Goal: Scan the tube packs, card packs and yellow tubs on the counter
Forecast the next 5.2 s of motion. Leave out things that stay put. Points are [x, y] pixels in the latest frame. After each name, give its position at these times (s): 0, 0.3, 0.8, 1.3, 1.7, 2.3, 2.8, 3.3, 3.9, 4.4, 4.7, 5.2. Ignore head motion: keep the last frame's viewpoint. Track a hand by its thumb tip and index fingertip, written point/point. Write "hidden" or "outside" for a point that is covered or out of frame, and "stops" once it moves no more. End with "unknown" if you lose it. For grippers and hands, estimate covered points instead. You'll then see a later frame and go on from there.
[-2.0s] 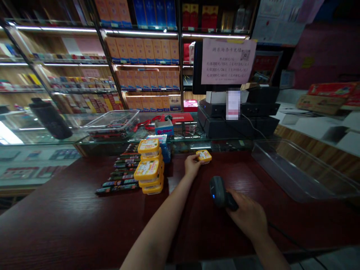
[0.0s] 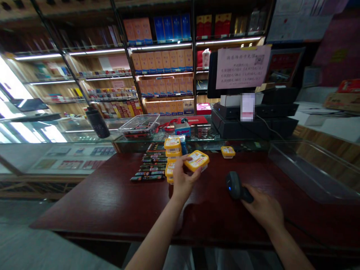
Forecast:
yellow tub: [197, 160] [208, 163] [206, 165] [206, 165] [208, 164] [228, 145] [227, 145] [228, 147] stops
yellow tub: [173, 143] [173, 143] [173, 143] [173, 143] [173, 143] [173, 143] [173, 143] [173, 143] [173, 143] [173, 143] [174, 143] [189, 145]
left hand: [199, 167]/[191, 160] [205, 163]/[201, 163] [202, 165]/[199, 164] [202, 165]/[199, 164] [209, 166]/[203, 163] [230, 149]/[221, 143] [230, 154]/[223, 146] [232, 157]/[224, 148] [227, 157]/[223, 147] [195, 154]/[195, 144] [182, 147]/[170, 139] [200, 151]/[177, 136]
right hand: [244, 195]/[243, 186] [244, 195]/[242, 185] [233, 198]/[233, 191] [237, 196]/[237, 189] [243, 195]/[241, 186] [244, 193]/[240, 185] [244, 193]/[240, 184] [245, 193]/[241, 183] [244, 192]/[241, 184] stops

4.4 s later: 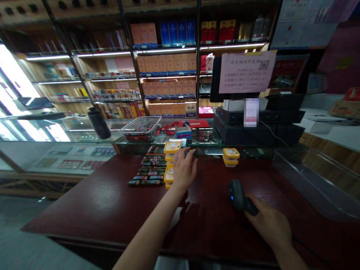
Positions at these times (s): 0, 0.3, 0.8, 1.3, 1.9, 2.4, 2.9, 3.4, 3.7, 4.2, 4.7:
yellow tub: [172, 148] [175, 147] [190, 150] [202, 170] [203, 170] [202, 169] [219, 156] [234, 145] stops
yellow tub: [169, 157] [169, 157] [169, 157] [169, 157] [169, 157] [169, 157] [169, 157] [169, 157] [169, 157] [169, 157] [177, 154]
left hand: [196, 160]/[197, 149] [182, 152]/[171, 142] [201, 157]/[178, 141] [197, 166]/[197, 166] [200, 167]/[197, 166] [201, 167]/[197, 164] [224, 159]/[215, 152] [237, 149]/[229, 139] [231, 152]/[222, 141] [216, 156]/[216, 150] [182, 155]/[172, 148]
right hand: [248, 205]/[246, 196] [248, 205]/[245, 196] [248, 205]/[246, 196] [246, 206]/[244, 196] [231, 212]/[230, 200] [248, 208]/[243, 195] [247, 208]/[243, 196] [248, 207]/[242, 195] [248, 206]/[242, 194] [250, 208]/[244, 196] [249, 208]/[245, 197]

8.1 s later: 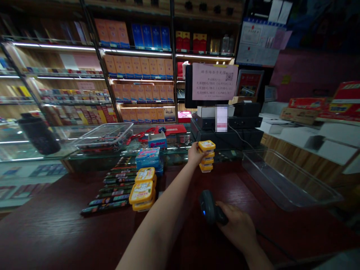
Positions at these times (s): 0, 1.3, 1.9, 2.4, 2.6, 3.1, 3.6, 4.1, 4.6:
black barcode scanner: [211, 208] [213, 211] [213, 211] [209, 215] [205, 218] [209, 217] [213, 214] [213, 213] [214, 211]
yellow tub: [141, 193] [142, 194] [174, 188] [176, 186] [176, 186] [177, 186] [180, 186] [196, 179] [207, 177]
left hand: [209, 153]/[201, 143] [155, 197]/[138, 182] [179, 180]/[178, 181] [179, 181]/[182, 180] [180, 181]/[182, 179] [181, 181]/[179, 177] [187, 188]/[179, 178] [200, 190]/[191, 170] [210, 188]/[204, 174]
right hand: [221, 216]/[215, 205] [223, 220]/[219, 206] [223, 220]/[219, 207] [214, 228]/[211, 211] [207, 235]/[205, 218] [211, 231]/[209, 217] [223, 222]/[218, 208] stops

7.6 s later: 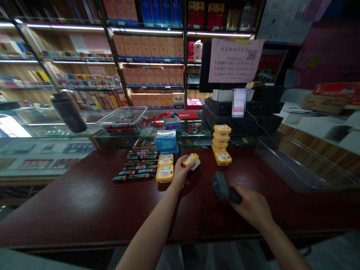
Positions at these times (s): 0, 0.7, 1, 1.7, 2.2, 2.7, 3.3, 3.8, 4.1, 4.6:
yellow tub: [223, 157] [223, 157] [223, 157] [224, 159] [208, 159] [205, 149] stops
yellow tub: [192, 161] [215, 150] [226, 150] [224, 150] [207, 150] [205, 141] stops
yellow tub: [164, 173] [164, 173] [164, 173] [164, 173] [164, 173] [164, 173] [164, 173] [168, 172] [185, 166] [186, 163]
left hand: [193, 162]/[188, 156] [222, 158]/[212, 146] [231, 158]/[222, 145] [227, 164]/[217, 151] [209, 163]/[203, 151] [205, 153]/[203, 146] [196, 152]/[195, 147] [175, 175]/[162, 168] [184, 161]/[184, 162] [182, 154]/[191, 161]

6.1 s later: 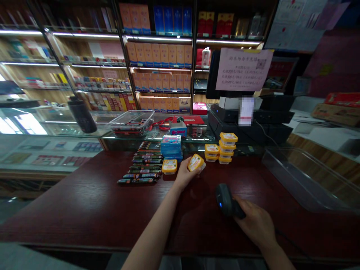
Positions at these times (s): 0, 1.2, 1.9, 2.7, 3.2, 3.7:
yellow tub: [196, 164] [212, 143] stops
yellow tub: [169, 167] [169, 167] [172, 166] [189, 172] stops
left hand: [202, 168]/[195, 158] [206, 150]/[205, 147] [179, 173]/[175, 165] [190, 171]/[186, 168] stops
right hand: [237, 210]/[232, 197] [235, 209]/[231, 196] [237, 209]/[233, 197] [235, 209]/[232, 196] [219, 216]/[220, 206] [230, 210]/[227, 198]

